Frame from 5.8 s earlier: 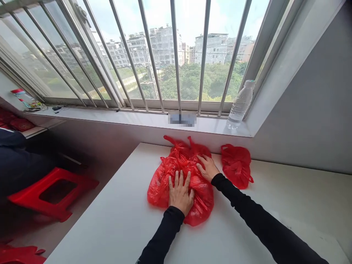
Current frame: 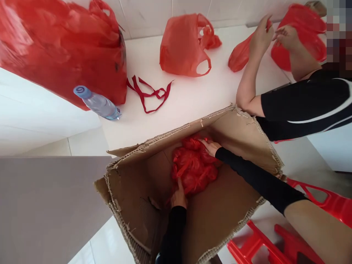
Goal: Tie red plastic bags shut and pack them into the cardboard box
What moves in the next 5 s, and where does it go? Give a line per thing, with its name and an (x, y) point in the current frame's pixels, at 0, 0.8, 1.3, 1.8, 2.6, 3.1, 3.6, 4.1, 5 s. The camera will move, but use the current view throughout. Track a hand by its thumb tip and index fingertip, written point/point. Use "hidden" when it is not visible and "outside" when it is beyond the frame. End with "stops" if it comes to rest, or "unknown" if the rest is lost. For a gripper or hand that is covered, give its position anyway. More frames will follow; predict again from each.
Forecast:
bunch of red plastic bags: (194, 166) (194, 165) (192, 185) hidden hidden hidden hidden hidden hidden
left hand: (187, 193)/(183, 183) (185, 165)/(183, 161) (179, 179)/(177, 174) unknown
right hand: (203, 151)/(201, 144) (194, 168)/(191, 162) (197, 176)/(192, 169) unknown

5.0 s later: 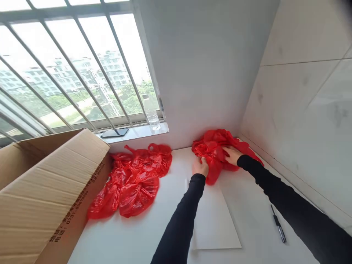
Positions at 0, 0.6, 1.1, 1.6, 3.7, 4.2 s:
bunch of red plastic bags: (221, 153) (227, 156) (227, 156) (224, 155) (184, 166) (184, 166)
red plastic bag: (137, 198) (137, 198) (137, 198) (137, 198) (150, 211) (147, 223)
left hand: (208, 156)/(205, 156) (142, 203)/(138, 194) (116, 220)/(117, 206) outside outside/(74, 257) (131, 246)/(135, 242)
right hand: (222, 149)/(222, 144) (204, 184)/(199, 176) (178, 213)/(175, 199) (210, 166)/(212, 156) (144, 196)/(149, 191) (147, 195)/(154, 194)

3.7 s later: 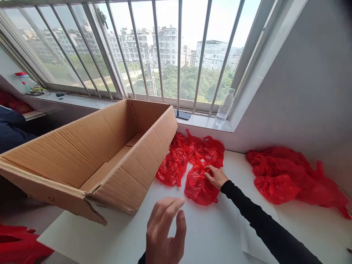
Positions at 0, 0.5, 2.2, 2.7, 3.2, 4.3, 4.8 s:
open cardboard box: (102, 158) (102, 158) (107, 165) (105, 158) (119, 141) hidden hidden
red plastic bag: (201, 186) (202, 195) (195, 198) stops
red plastic bag: (213, 152) (213, 152) (213, 152) (213, 152) (213, 152) (213, 152) (229, 157)
red plastic bag: (188, 146) (188, 146) (188, 146) (188, 146) (188, 146) (192, 144) (202, 147)
left hand: (183, 203)/(186, 195) (199, 206)/(201, 204) (56, 196)/(52, 192) (79, 202)/(76, 201) (89, 182)/(90, 176) unknown
right hand: (204, 173)/(205, 170) (209, 174)/(211, 176) (129, 139)/(138, 130) (130, 146)/(156, 119) (142, 132)/(164, 118) (170, 155)/(169, 147) (191, 157)/(191, 149)

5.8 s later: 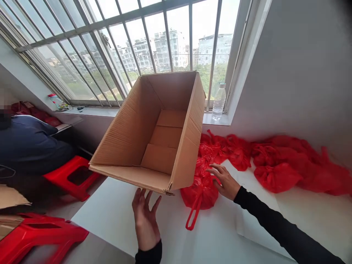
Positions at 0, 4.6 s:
red plastic bag: (205, 169) (165, 155)
left hand: (158, 193)/(155, 187) (150, 137)/(152, 135)

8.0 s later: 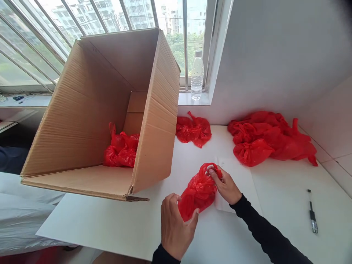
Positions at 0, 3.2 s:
right hand: (210, 170)/(208, 173) (200, 140)/(200, 140)

